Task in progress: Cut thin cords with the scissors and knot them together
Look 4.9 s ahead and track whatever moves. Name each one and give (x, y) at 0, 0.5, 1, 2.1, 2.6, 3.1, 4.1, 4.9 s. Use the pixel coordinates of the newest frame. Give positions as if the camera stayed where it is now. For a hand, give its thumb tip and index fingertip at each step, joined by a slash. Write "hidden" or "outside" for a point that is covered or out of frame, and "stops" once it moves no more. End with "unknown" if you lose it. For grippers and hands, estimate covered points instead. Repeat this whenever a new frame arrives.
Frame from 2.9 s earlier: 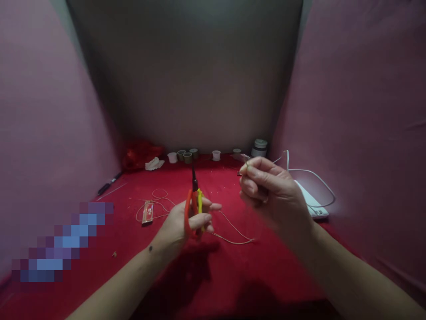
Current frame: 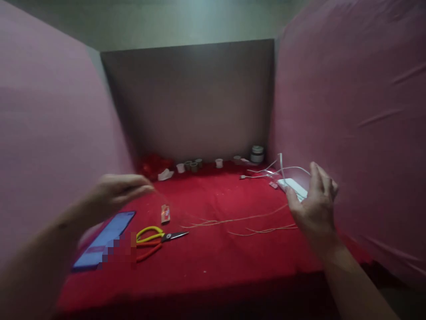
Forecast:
scissors with red and yellow handles: (156, 239) (156, 239) (156, 239) (156, 239) (161, 252) (167, 271) (187, 256) (178, 214)
thin tan cord: (223, 221) (209, 248) (209, 205) (211, 245) (211, 248) (214, 241) (213, 222) (220, 239)
left hand: (152, 196)/(148, 199) (183, 209)/(179, 219) (178, 209)/(173, 218) (150, 232)/(145, 240) unknown
right hand: (280, 188)/(296, 167) (182, 209)/(186, 216) (215, 198)/(216, 201) (197, 224)/(197, 231) (203, 219)/(202, 226) (211, 206)/(209, 212) (211, 213)/(210, 221) (221, 209)/(221, 217)

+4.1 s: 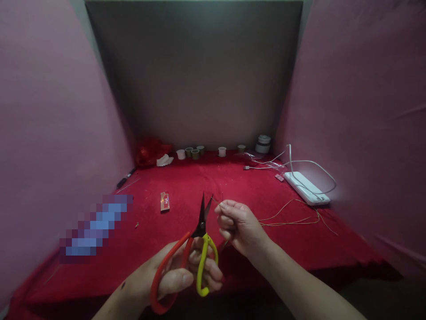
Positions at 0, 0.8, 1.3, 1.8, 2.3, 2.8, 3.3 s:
scissors with red and yellow handles: (195, 249) (182, 202) (190, 189) stops
thin tan cord: (223, 213) (231, 233) (236, 230) (235, 223) (226, 198) (204, 172) (229, 210)
left hand: (190, 281)/(208, 243) (189, 207)/(182, 211) (192, 191)/(186, 192) (233, 194)/(237, 192) (220, 183)/(224, 188) unknown
right hand: (221, 204)/(219, 212) (234, 201)/(232, 209) (239, 196)/(237, 204) (233, 197)/(231, 204) (233, 195)/(224, 198) (274, 187)/(267, 182) (306, 162)/(299, 156)

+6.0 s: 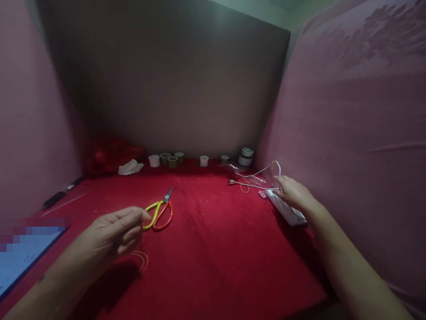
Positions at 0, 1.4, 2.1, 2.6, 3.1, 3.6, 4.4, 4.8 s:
thin tan cord: (141, 253) (118, 319) (260, 229) hidden hidden (230, 213) (200, 210) (206, 218)
left hand: (146, 213)/(149, 220) (193, 231)/(185, 246) (249, 231)/(212, 242) unknown
right hand: (275, 187)/(272, 177) (160, 257)/(145, 213) unknown

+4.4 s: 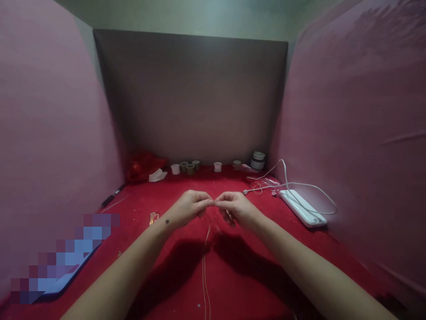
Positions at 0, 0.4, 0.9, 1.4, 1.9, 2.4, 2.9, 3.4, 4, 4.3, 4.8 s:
thin tan cord: (213, 206) (219, 214) (219, 213) (219, 213) (220, 214) (218, 213) (218, 215) (218, 215) (216, 214) (216, 218) (215, 218)
left hand: (215, 202)/(213, 211) (219, 214)/(217, 218) (217, 210)/(214, 216) (218, 212)/(216, 217) (219, 211)/(218, 217) (218, 209)/(214, 216) (217, 210)/(215, 215) (218, 211)/(214, 218) (217, 210)/(215, 215) stops
right hand: (216, 205)/(217, 206) (221, 210)/(225, 214) (222, 209)/(225, 214) (222, 207)/(226, 212) (222, 209)/(224, 215) (220, 210)/(223, 216) (221, 212)/(222, 215) (219, 214)/(218, 216) stops

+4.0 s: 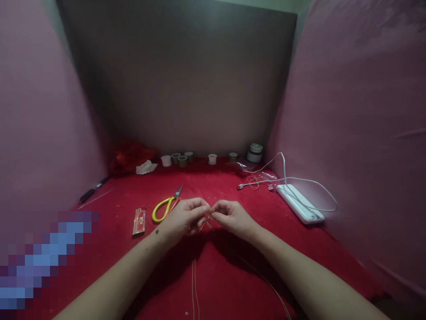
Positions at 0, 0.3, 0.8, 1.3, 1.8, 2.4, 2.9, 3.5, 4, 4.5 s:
thin tan cord: (209, 212) (208, 217) (208, 217) (207, 221) (205, 221) (215, 221) (213, 223) (210, 227) (215, 239) (216, 220)
thin tan cord: (254, 181) (254, 181) (254, 181) (254, 181) (254, 181) (254, 181) (254, 181) (254, 181) (260, 177) (259, 125)
thin tan cord: hidden hidden hidden (200, 231) (201, 229) (131, 142) (120, 125) (140, 163) (154, 187) (154, 187)
left hand: (210, 208)/(207, 213) (208, 205)/(205, 211) (209, 205)/(205, 211) (207, 203)/(203, 211) (207, 202)/(206, 210) (70, 92)/(75, 95) (109, 84)/(112, 86) (206, 177)/(211, 176) (259, 186)/(258, 186) (259, 106)/(258, 107)
right hand: (211, 215)/(210, 216) (211, 215)/(212, 217) (211, 214)/(212, 216) (252, 179)/(250, 179) (207, 219)/(210, 221) (222, 225)/(226, 226) (221, 229)/(223, 231) (219, 234)/(221, 234) (221, 244)/(219, 244) (220, 244)/(221, 243)

